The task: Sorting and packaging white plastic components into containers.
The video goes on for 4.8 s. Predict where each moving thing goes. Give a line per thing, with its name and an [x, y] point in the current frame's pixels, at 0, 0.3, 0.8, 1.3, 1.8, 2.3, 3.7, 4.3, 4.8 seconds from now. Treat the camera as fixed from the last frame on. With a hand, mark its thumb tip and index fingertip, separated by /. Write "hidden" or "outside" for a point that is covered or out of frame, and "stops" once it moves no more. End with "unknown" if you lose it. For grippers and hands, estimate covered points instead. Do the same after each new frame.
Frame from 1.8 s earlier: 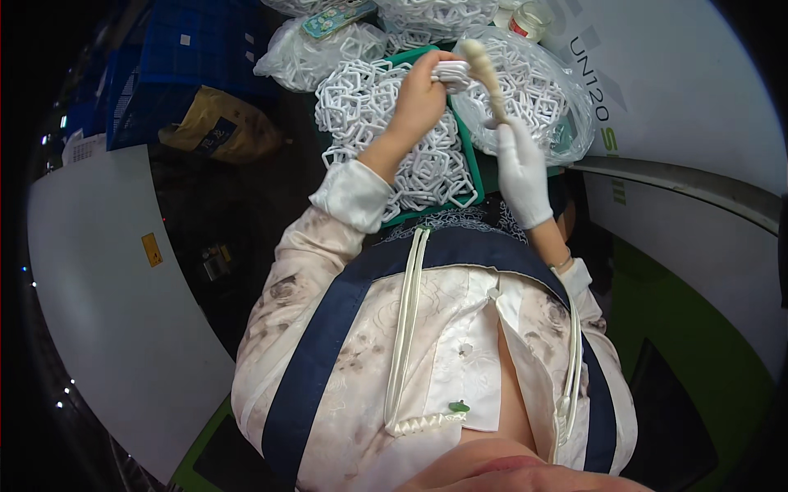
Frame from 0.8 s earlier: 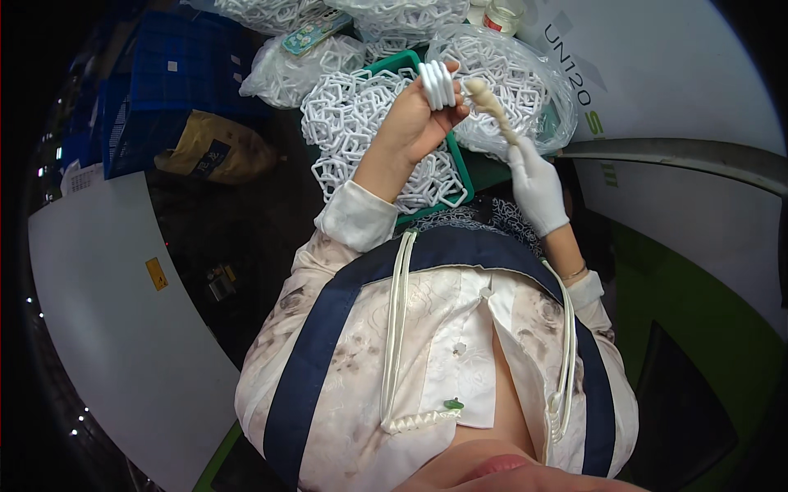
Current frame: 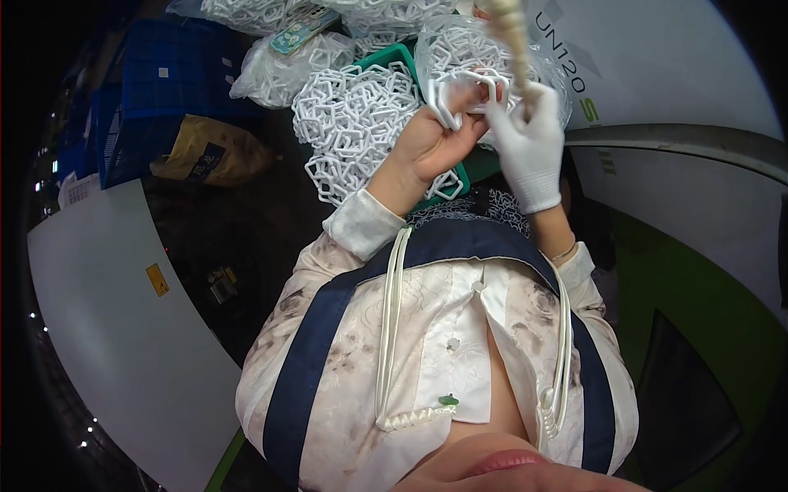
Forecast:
cream tape-wrapped stick tool: [516, 43] [506, 47] [496, 85] [585, 84] [565, 92] [539, 85] [487, 53] [519, 59] [507, 48]
bunch of white plastic links: [464, 97] [465, 97] [440, 89] hidden hidden hidden hidden hidden hidden
bunch of white plastic links: hidden hidden hidden hidden hidden [402, 95] [477, 108] [459, 98] [463, 100]
left hand: [461, 91]/[482, 77] [463, 90]/[479, 70] [439, 76]/[460, 56] [465, 79]/[459, 42] [406, 124]/[408, 110] [393, 99]/[394, 93] [462, 93]/[469, 82] [465, 80]/[486, 76] [470, 85]/[492, 78]
right hand: [484, 105]/[512, 92] [488, 110]/[507, 100] [516, 130]/[511, 134] [578, 130]/[565, 132] [564, 136]/[554, 140] [547, 130]/[541, 133] [475, 123]/[483, 99] [499, 112]/[502, 101] [479, 113]/[478, 100]

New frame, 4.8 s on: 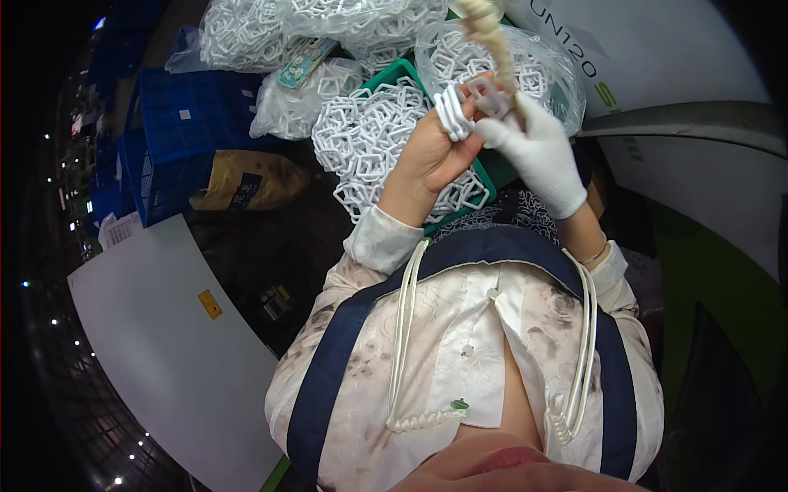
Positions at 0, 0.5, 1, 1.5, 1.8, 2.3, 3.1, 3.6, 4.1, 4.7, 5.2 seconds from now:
cream tape-wrapped stick tool: [497, 47] [465, 67] [572, 31] [560, 67] [563, 74] [554, 79] [505, 81] [449, 53] [462, 56] [506, 36] [516, 51]
bunch of white plastic links: [465, 109] [466, 109] [472, 90] hidden hidden hidden hidden hidden hidden hidden hidden
bunch of white plastic links: hidden hidden hidden hidden hidden [407, 108] [394, 102] [430, 105] [477, 113] [459, 121] [461, 120]
left hand: [469, 93]/[492, 80] [464, 88]/[492, 80] [453, 74]/[470, 51] [441, 104]/[432, 82] [438, 142]/[435, 121] [409, 108]/[403, 102] [396, 109]/[390, 97] [434, 104]/[434, 82] [466, 108]/[467, 87] [460, 104]/[486, 88] [457, 105]/[492, 84]
right hand: [482, 122]/[481, 107] [465, 127]/[467, 118] [537, 79]/[521, 84] [558, 103]/[559, 95] [560, 116]/[557, 108] [555, 122]/[550, 112] [516, 124]/[510, 113] [452, 115]/[449, 88] [468, 135]/[474, 115] [505, 100]/[492, 98] [499, 114]/[487, 110]

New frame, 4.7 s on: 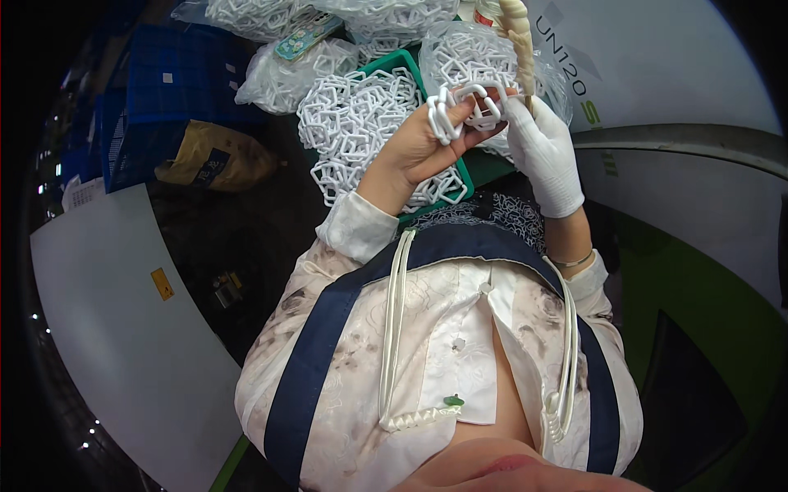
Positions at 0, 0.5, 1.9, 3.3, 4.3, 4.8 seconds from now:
cream tape-wrapped stick tool: [523, 43] [529, 57] [575, 85] [476, 128] [485, 102] [491, 59]
left hand: [467, 95]/[491, 87] [465, 95]/[498, 83] [435, 138]/[438, 113] [423, 160]/[425, 146] [432, 127]/[441, 112] [436, 108]/[464, 87]
right hand: [511, 98]/[497, 95] [504, 109]/[490, 106] [564, 115]/[557, 110] [485, 161]/[482, 155] [489, 137]/[480, 130] [473, 114]/[460, 105]

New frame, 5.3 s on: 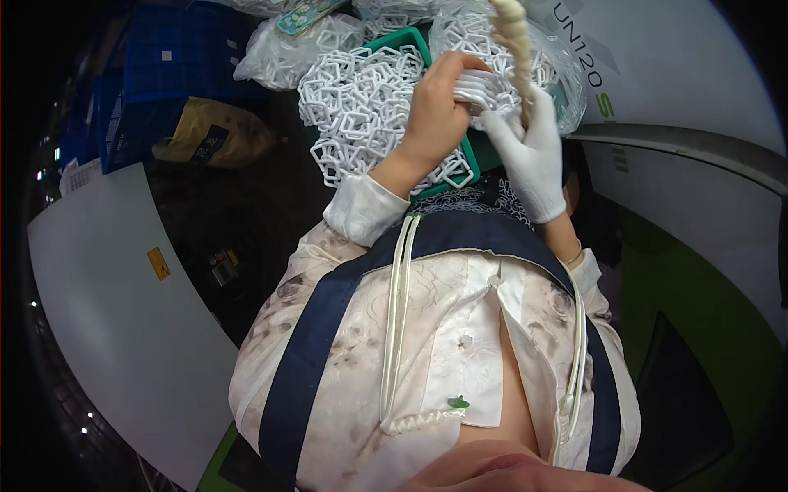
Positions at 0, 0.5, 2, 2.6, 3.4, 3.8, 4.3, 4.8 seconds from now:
cream tape-wrapped stick tool: [520, 49] [524, 43] [496, 106] [493, 53] outside outside [541, 31] [586, 17]
bunch of white plastic links: [478, 92] [491, 93] [459, 66] [477, 87] [445, 71] [422, 50] [483, 86] [470, 63]
left hand: [473, 89]/[484, 71] [491, 88]/[492, 65] [459, 46]/[489, 48] [492, 84]/[497, 61] [444, 59]/[451, 49] [409, 42]/[428, 30] [484, 73]/[505, 68] [476, 41]/[477, 34]
right hand: [498, 110]/[509, 81] [494, 103]/[508, 86] [522, 142]/[516, 135] [495, 108]/[503, 95] outside [468, 6]/[464, 2] [518, 75]/[510, 83] [578, 55]/[568, 50]

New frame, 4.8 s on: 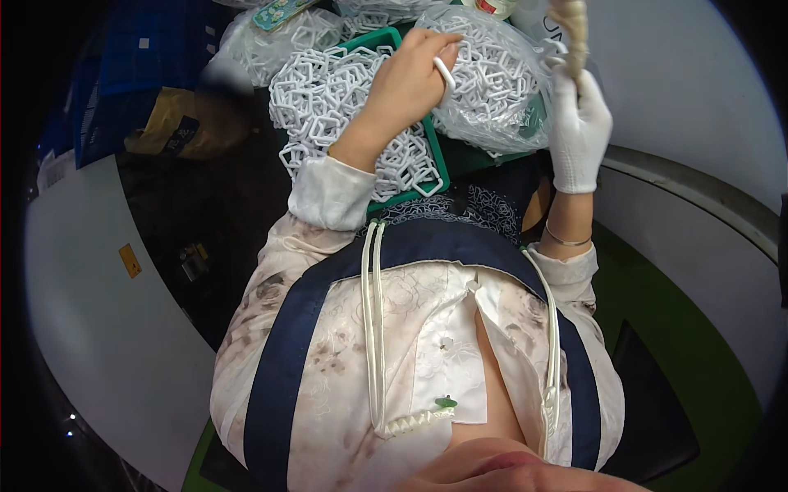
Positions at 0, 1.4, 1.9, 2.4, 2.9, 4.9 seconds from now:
cream tape-wrapped stick tool: [575, 31] [508, 85] [499, 102] [485, 98] [503, 88] [474, 53]
left hand: [454, 49]/[455, 40] [456, 133]/[445, 125] [438, 102]/[433, 99] [431, 103]/[426, 101] [431, 96]/[427, 95] [323, 61]/[312, 55]
right hand: [561, 71]/[551, 63] [522, 104]/[523, 108] [519, 115]/[523, 122] [512, 115]/[516, 119] [526, 104]/[527, 107] [500, 82]/[498, 81]

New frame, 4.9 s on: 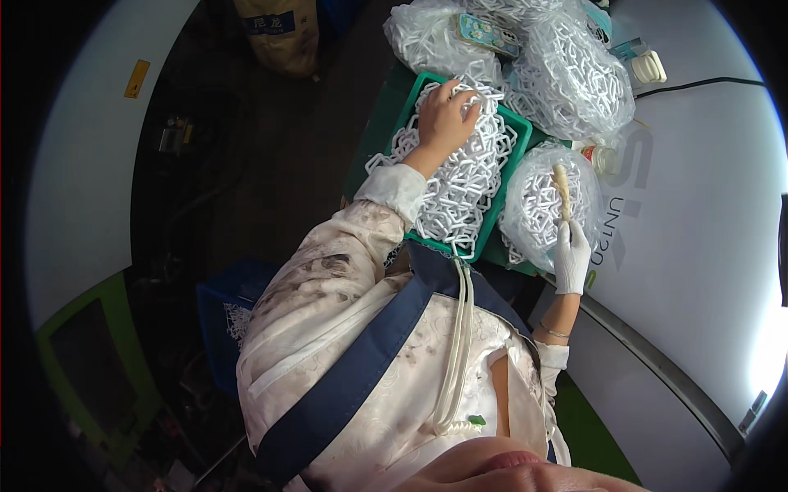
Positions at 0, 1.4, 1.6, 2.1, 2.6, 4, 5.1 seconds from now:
cream tape-wrapped stick tool: [564, 193] [563, 199] [563, 199] [563, 200] [561, 207] [560, 216] [582, 199]
bunch of white plastic links: hidden hidden hidden hidden [481, 148] [507, 130] [550, 205]
left hand: [475, 105]/[472, 92] [404, 161]/[389, 150] [420, 165]/[410, 154] [477, 164]/[474, 160] [482, 150]/[488, 145] [502, 130]/[503, 126] [550, 204]/[560, 200]
right hand: [565, 223]/[561, 220] [564, 230]/[560, 224] [563, 230]/[559, 224] [564, 231]/[558, 225] [558, 236]/[555, 231] [553, 245]/[549, 238] [550, 221]/[557, 218]

